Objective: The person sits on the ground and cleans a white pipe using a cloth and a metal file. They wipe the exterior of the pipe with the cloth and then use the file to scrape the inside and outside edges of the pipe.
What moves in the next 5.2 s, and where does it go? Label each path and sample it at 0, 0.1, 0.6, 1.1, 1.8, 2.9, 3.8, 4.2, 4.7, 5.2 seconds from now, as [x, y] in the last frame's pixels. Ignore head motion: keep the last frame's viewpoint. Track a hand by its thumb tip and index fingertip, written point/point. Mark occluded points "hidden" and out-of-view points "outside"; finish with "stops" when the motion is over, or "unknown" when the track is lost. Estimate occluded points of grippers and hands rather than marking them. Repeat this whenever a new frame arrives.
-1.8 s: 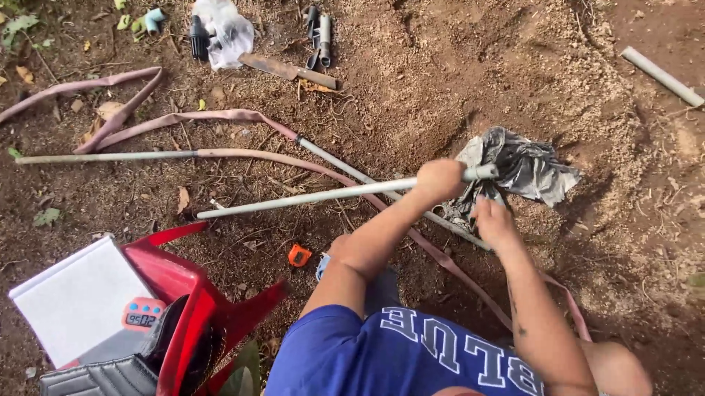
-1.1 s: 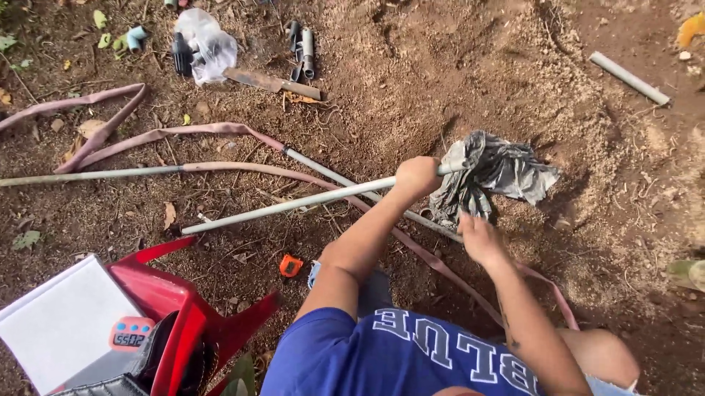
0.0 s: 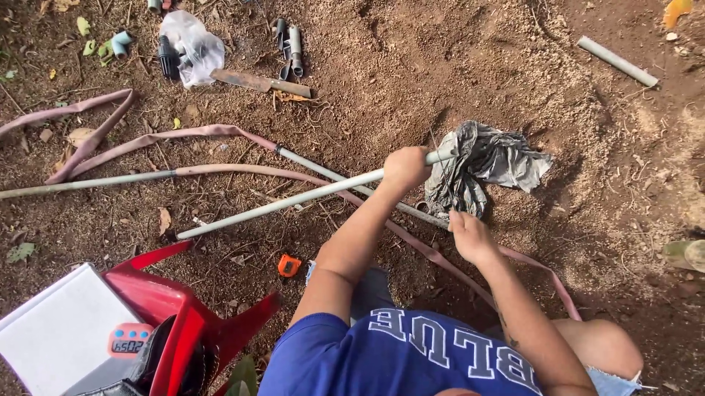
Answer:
long white PVC pipe: [325, 190] [326, 190] [320, 169] [298, 169] [311, 175] [322, 169] [336, 174] [330, 173] stops
thin metal saw blade (file): [437, 160] [444, 164] [421, 133] [528, 139] [466, 136] [449, 138] [437, 145] [440, 153] [438, 154] [432, 154]
left hand: [428, 171]/[424, 163] [429, 170]/[426, 162] [405, 135]/[397, 133] [378, 126]/[372, 107] [402, 121]/[391, 111] [420, 132]/[412, 116] [428, 133]/[418, 143] [420, 128]/[409, 142] [425, 130]/[413, 138] [420, 128]/[407, 141]
right hand: [457, 210]/[450, 230] [458, 209]/[451, 231] [466, 196]/[447, 220] [525, 228]/[495, 237] [475, 232]/[462, 239] [469, 216]/[458, 199] [462, 208]/[448, 212] [466, 213]/[450, 222] [464, 218]/[453, 222] [460, 218]/[458, 230]

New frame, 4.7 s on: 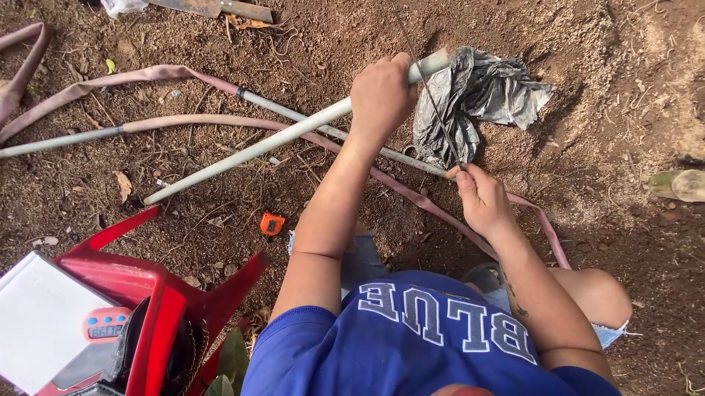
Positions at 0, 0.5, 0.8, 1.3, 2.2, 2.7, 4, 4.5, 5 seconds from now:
long white PVC pipe: [306, 125] [305, 124] [307, 125] [310, 136] [303, 139] [321, 141] [309, 150] [284, 141] [169, 90]
thin metal saw blade (file): [431, 97] [424, 97] [422, 93] [434, 102] [430, 93] [452, 94] [446, 104] [467, 121] [485, 72]
left hand: [414, 66]/[401, 78] [407, 64]/[393, 81] [405, 64]/[394, 81] [420, 95]/[411, 90] [418, 100]/[408, 95] [437, 113]/[433, 109] [423, 115]/[421, 111] [428, 79]/[402, 84] [358, 17]/[273, 70]
right hand: [461, 172]/[448, 176] [457, 171]/[453, 184] [456, 173]/[454, 188] [449, 139]/[443, 155] [452, 159]/[448, 173] [470, 134]/[460, 157] [457, 144]/[449, 165] [479, 171]/[470, 187] [496, 159]/[483, 171]

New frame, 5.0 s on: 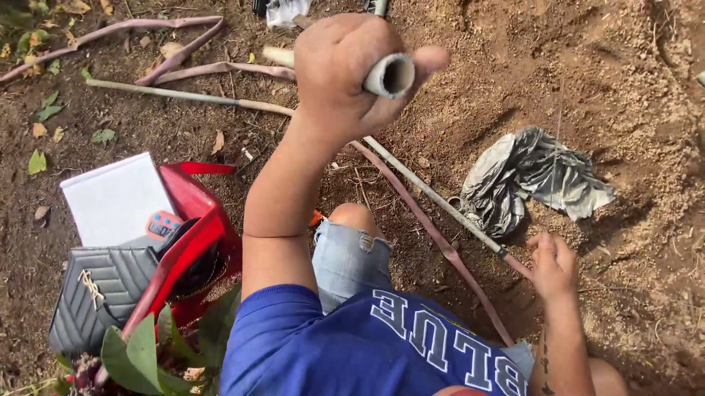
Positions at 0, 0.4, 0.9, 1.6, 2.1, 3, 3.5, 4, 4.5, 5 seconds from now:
long white PVC pipe: [325, 66] [362, 87] [462, 84] [457, 124] [462, 115] [461, 118] [465, 119] [465, 120] [465, 120] [459, 121]
thin metal saw blade (file): [555, 154] [529, 171] [682, 246] [574, 182] [566, 151] [522, 115] [501, 103] [514, 128] [477, 138] [493, 129]
left hand: [447, 52]/[385, 73] [406, 130]/[391, 113] [477, 156]/[471, 136] [530, 167]/[506, 161] [554, 166]/[535, 146] [553, 155]/[536, 145] [566, 160]/[532, 152] [567, 164]/[534, 152] [564, 158]/[541, 150] [562, 164]/[534, 152]
right hand: [548, 235]/[532, 244] [527, 229]/[512, 240] [626, 268]/[631, 258] [562, 210]/[569, 198] [528, 185]/[572, 190] [548, 174]/[584, 183] [551, 174]/[583, 176] [561, 176]/[602, 185] [571, 179]/[590, 196] [564, 177]/[604, 194]

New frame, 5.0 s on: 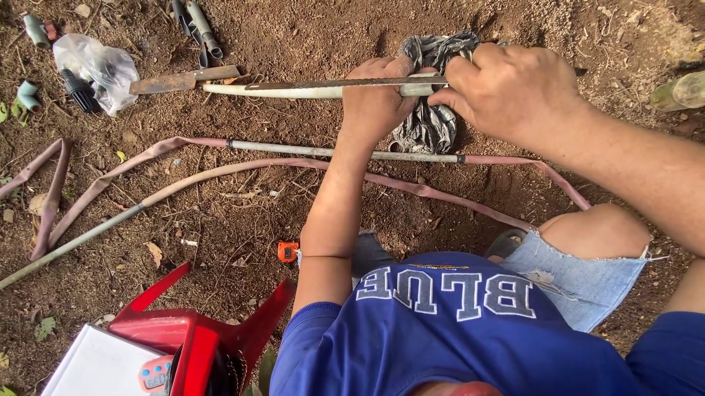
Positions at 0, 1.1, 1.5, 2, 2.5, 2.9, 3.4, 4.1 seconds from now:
thin metal saw blade (file): [352, 82] [345, 107] [333, 78] [369, 22] [354, 26] [339, 31] [363, 58] [334, 111]
left hand: [432, 73]/[404, 77] [438, 77]/[402, 82] [440, 82]/[403, 86] [424, 80]/[412, 58] [428, 70]/[406, 61] [436, 76]/[414, 60] [436, 74]/[403, 77] [439, 77]/[403, 79]
right hand: [439, 85]/[479, 78] [434, 84]/[464, 84] [418, 91]/[468, 73] [421, 85]/[457, 72] [422, 90]/[454, 77] [422, 94]/[457, 81] [415, 93]/[458, 72] [416, 92]/[449, 79]

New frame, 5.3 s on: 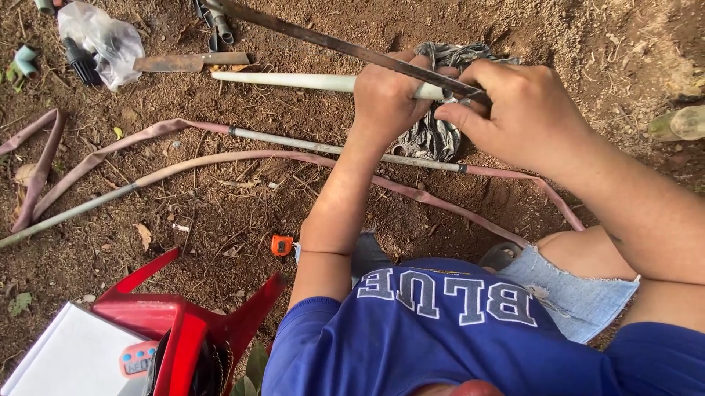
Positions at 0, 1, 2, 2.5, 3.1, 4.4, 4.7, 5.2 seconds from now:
long white PVC pipe: [333, 82] [329, 80] [329, 74] [321, 82] [323, 88] [237, 93] [256, 94] [254, 83]
thin metal saw blade (file): [347, 48] [381, 34] [317, 34] [411, 35] [453, 10] [257, 40] [241, 66] [225, 35]
left hand: [453, 70]/[424, 82] [426, 104]/[417, 71] [419, 91]/[413, 55] [421, 85]/[408, 73] [432, 63]/[408, 64] [300, 46]/[289, 55] [337, 89]/[324, 73] [315, 26]/[303, 58]
right hand: [450, 105]/[465, 86] [418, 110]/[450, 86] [421, 95]/[434, 69] [436, 84]/[460, 65] [455, 83]/[499, 66] [312, 90]/[363, 52] [339, 90]/[397, 59] [330, 68]/[377, 62]

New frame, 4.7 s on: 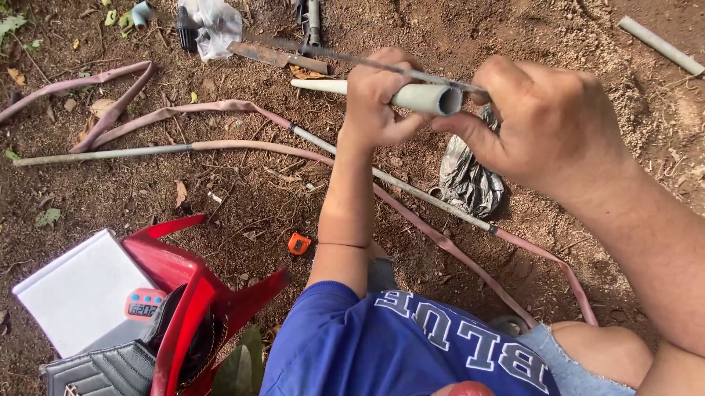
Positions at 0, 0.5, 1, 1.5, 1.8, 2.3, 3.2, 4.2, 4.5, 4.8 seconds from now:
long white PVC pipe: [361, 89] [363, 79] [357, 86] [350, 87] [351, 87] [364, 75] [376, 80] [364, 87] stops
thin metal saw blade (file): [363, 62] [366, 32] [313, 58] [304, 110] [379, 30] [431, 21] [390, 17] [324, 123] [353, 29] [318, 55]
left hand: [434, 107]/[426, 90] [436, 50]/[413, 72] [432, 73]/[406, 95] [423, 83]/[396, 101] [418, 84]/[401, 87] [426, 90]/[426, 51] [454, 101]/[440, 59] [422, 116]/[414, 90] [440, 106]/[440, 69] [432, 122]/[423, 83]
right hand: [439, 108]/[500, 98] [442, 87]/[482, 95] [439, 90]/[486, 109] [434, 91]/[479, 104] [434, 102]/[477, 99] [454, 80]/[496, 85] [462, 92]/[513, 89] [452, 102]/[487, 123] [434, 109]/[488, 99] [436, 114]/[493, 116]

